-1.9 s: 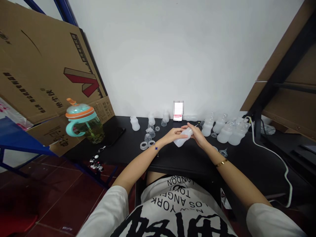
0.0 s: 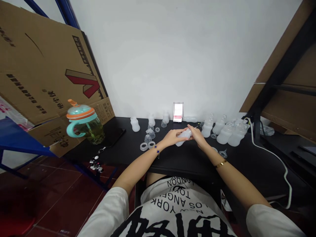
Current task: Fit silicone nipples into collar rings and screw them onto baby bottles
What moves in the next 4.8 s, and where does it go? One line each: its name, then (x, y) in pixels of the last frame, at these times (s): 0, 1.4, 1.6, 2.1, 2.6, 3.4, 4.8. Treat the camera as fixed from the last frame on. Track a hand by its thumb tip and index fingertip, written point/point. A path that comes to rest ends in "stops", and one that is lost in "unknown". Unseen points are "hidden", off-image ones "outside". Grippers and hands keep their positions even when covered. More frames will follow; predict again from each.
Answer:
frosted baby bottle with collar and nipple: (184, 136) (184, 136) (184, 136) (183, 135) (178, 129) (184, 128) (182, 129)
left hand: (188, 140)/(188, 129) (188, 140)/(186, 131) (188, 140)/(187, 131) (187, 137)/(185, 130) (178, 126)/(177, 123) (172, 124)/(169, 122) (152, 126)/(151, 125)
right hand: (187, 125)/(184, 130) (187, 124)/(185, 132) (187, 125)/(185, 132) (187, 124)/(184, 130) (179, 133)/(179, 129) stops

